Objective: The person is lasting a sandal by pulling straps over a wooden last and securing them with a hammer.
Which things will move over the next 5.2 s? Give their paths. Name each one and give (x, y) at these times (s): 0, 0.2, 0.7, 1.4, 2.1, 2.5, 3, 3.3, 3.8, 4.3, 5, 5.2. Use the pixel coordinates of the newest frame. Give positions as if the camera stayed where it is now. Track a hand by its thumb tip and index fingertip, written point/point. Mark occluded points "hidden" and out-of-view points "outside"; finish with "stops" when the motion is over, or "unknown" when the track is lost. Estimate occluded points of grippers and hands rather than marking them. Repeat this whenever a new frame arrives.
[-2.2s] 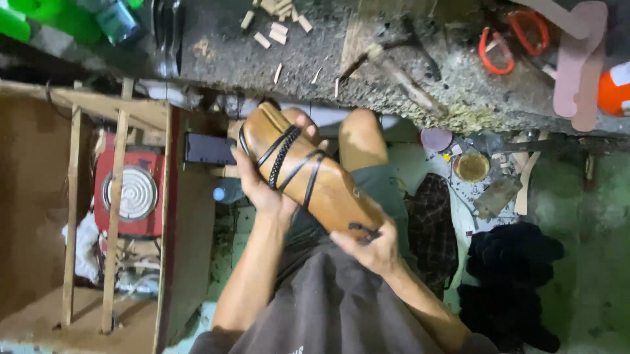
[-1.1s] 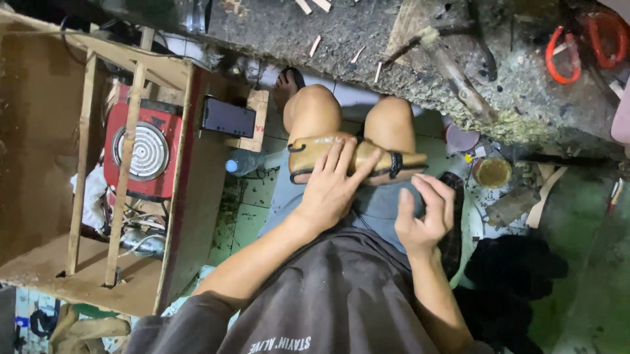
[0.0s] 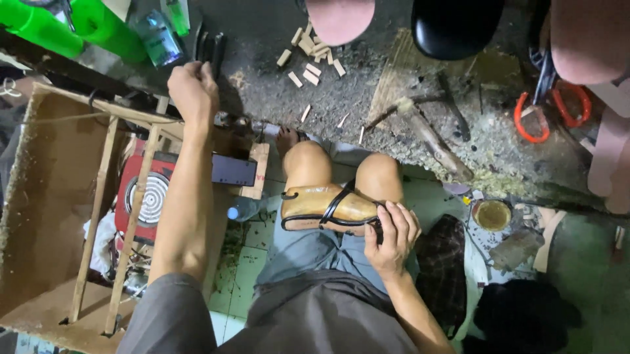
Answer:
sandal on wooden last: (333, 209) (331, 207) (328, 209) (332, 218) (342, 201) (350, 199) (350, 199) (353, 197) stops
flat metal shank strip: (199, 44) (199, 41) (182, 26) (244, 97) (340, 207) (331, 209) (347, 206) (349, 206) (348, 201) stops
wooden-handled hammer: (425, 131) (425, 131) (425, 131) (425, 131) (425, 131) (425, 131) (425, 131) (425, 131) (427, 128) (387, 251) (425, 231) outside
left hand: (207, 65)/(204, 64) (198, 59)/(198, 64) (181, 55)/(180, 57) (308, 242)/(320, 246) (289, 194)/(303, 179) (296, 192)/(306, 175) (318, 191)/(306, 173) (319, 190)/(305, 173) (316, 184)/(302, 165) (317, 185)/(297, 168) stops
right hand: (369, 227)/(380, 209) (367, 224)/(378, 206) (365, 224)/(376, 205) (384, 239)/(377, 223) (362, 214)/(362, 201) (351, 213)/(355, 206) (371, 210)/(374, 202) (370, 211)/(373, 204) (424, 144)/(440, 140) (363, 254)/(373, 253) (415, 254)/(406, 269) (450, 323)/(432, 305)

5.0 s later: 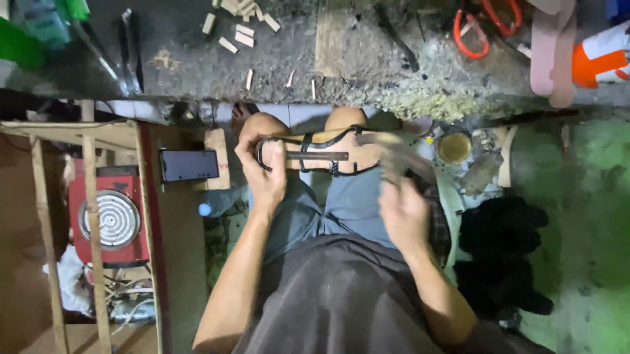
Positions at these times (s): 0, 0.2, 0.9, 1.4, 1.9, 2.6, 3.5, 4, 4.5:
sandal on wooden last: (319, 150) (320, 148) (304, 162) (304, 158) (294, 161) (320, 149) (320, 146) (319, 142) (303, 154)
flat metal shank strip: (314, 155) (313, 152) (298, 173) (303, 166) (293, 163) (311, 163) (310, 160) (311, 156) (304, 161)
wooden-handled hammer: (394, 162) (479, 258) (374, 59) (374, 67) stops
small tan filler strip: (245, 30) (245, 30) (245, 30) (242, 29) (305, 129) (313, 174) (314, 168) (316, 163) hidden
left hand: (277, 144)/(250, 133) (276, 142)/(250, 132) (263, 177)/(231, 172) (267, 171)/(247, 161) (268, 167)/(253, 159) (301, 174)/(293, 161) (302, 171)/(294, 160) (303, 170)/(294, 159) (318, 172)/(280, 149)
right hand: (389, 184)/(384, 202) (435, 236)/(416, 226) (323, 74)/(329, 67) (264, 34)/(231, 17) (307, 134)/(306, 129) (311, 176)/(316, 168) (321, 171)/(320, 168) (320, 165)/(325, 167) (321, 136)/(329, 145)

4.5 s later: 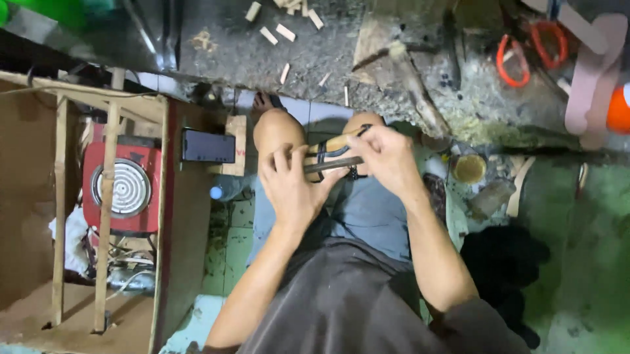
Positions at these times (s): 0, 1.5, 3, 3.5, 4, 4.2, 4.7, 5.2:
sandal on wooden last: (330, 157) (345, 150) (346, 150) (354, 153) (350, 154) (347, 148) stops
flat metal shank strip: (330, 164) (326, 166) (325, 168) (352, 166) (342, 163) (339, 159) hidden hidden
pink sole: (576, 24) (576, 24) (576, 24) (576, 24) (572, 60) (571, 69) (373, 163) (370, 166)
left hand: (341, 177)/(308, 149) (328, 172)/(312, 150) (330, 156)/(311, 153) (343, 158)/(313, 152) (301, 163)/(297, 151) (300, 156)/(292, 142) (267, 163)/(296, 145) (306, 162)/(295, 147)
right hand: (351, 143)/(358, 153) (347, 156)/(348, 157) (347, 160)/(349, 157) (461, 96)/(457, 97) (565, 52)/(572, 34) (569, 85)/(575, 73) (350, 170)/(354, 166) (344, 172)/(347, 174)

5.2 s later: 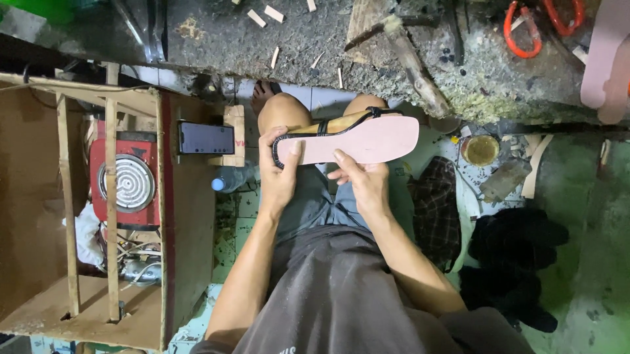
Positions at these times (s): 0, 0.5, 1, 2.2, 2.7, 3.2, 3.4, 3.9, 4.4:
sandal on wooden last: (333, 128) (342, 129) (341, 127) (332, 195) (326, 217) (310, 189) (320, 183) (323, 175) (319, 166)
pink sole: (349, 143) (357, 143) (359, 138) (344, 222) (310, 256) (295, 191) (313, 189) (322, 178) (315, 163)
left hand: (295, 145)/(284, 129) (305, 145)/(272, 121) (303, 142)/(273, 117) (320, 177)/(325, 165) (316, 182)/(317, 183) (316, 232)/(287, 205) (336, 239)/(303, 197) (324, 203)/(300, 179) (321, 187)/(304, 165)
right hand: (335, 154)/(340, 156) (401, 140)/(400, 149) (398, 136)/(402, 148) (344, 180)/(346, 156) (336, 178)/(332, 193) (334, 219)/(332, 196) (336, 228)/(336, 206) (330, 200)/(337, 169) (323, 165)/(335, 180)

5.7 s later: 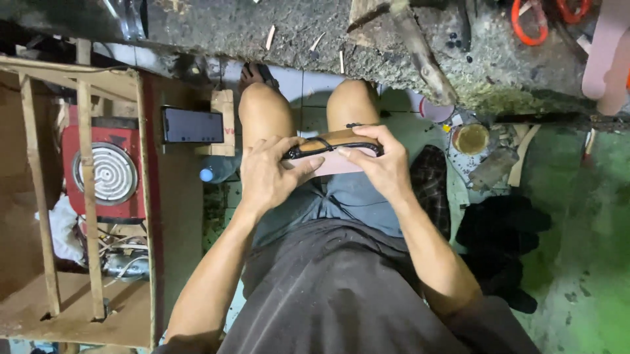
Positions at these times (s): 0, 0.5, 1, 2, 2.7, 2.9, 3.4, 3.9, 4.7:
sandal on wooden last: (325, 148) (315, 141) (320, 151) (319, 151) (312, 146) (314, 143) (322, 144) (315, 143) (323, 169)
wooden-handled hammer: (416, 46) (416, 46) (416, 46) (416, 46) (416, 46) (416, 46) (416, 46) (416, 46) (399, 28)
pink sole: (330, 162) (320, 147) (326, 156) (304, 148) (316, 164) (318, 165) (327, 164) (328, 166) (330, 169)
left hand: (320, 167)/(303, 144) (328, 159)/(299, 133) (347, 164)/(312, 139) (307, 147)/(300, 152) (312, 171)/(300, 127) (315, 173)/(307, 126) (321, 172)/(312, 125) (358, 161)/(353, 119) (338, 152)/(316, 134)
right hand: (342, 153)/(358, 131) (339, 150)/(357, 109) (350, 149)/(357, 121) (308, 203)/(347, 141) (310, 168)/(318, 123) (319, 166)/(324, 125) (344, 158)/(345, 125) (356, 152)/(365, 120) (397, 48)/(405, 43)

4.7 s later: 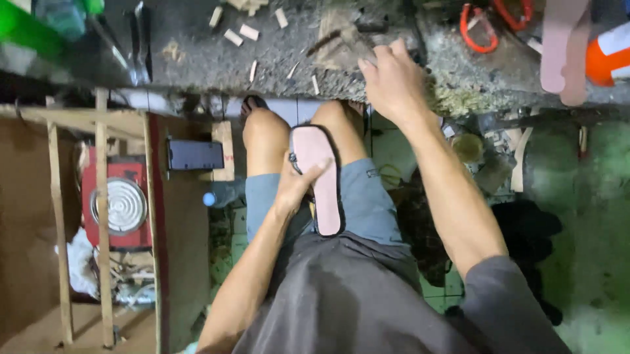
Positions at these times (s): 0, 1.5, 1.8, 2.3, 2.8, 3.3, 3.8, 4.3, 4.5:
sandal on wooden last: (313, 180) (316, 174) (317, 178) (284, 173) (299, 169) (303, 165) (303, 160) (295, 156) (294, 158)
wooden-handled hammer: (364, 51) (397, 200) (370, 143) (375, 69) stops
pink sole: (319, 179) (320, 173) (320, 178) (279, 193) (291, 191) (304, 185) (304, 179) (297, 171) (295, 171)
left hand: (324, 162)/(305, 149) (308, 138)/(305, 147) (307, 142)/(305, 148) (267, 203)/(260, 170) (290, 194)/(279, 166) (297, 193)/(282, 166) (304, 184)/(279, 163) (289, 164)/(271, 153) (278, 134)/(269, 147)
right hand: (364, 67)/(372, 63) (376, 204)/(377, 200) (361, 154)/(377, 151) (286, 203)/(288, 159) (282, 191)/(290, 160) (306, 185)/(325, 148) (317, 179)/(322, 153) (312, 162)/(319, 144) (310, 164)/(317, 146)

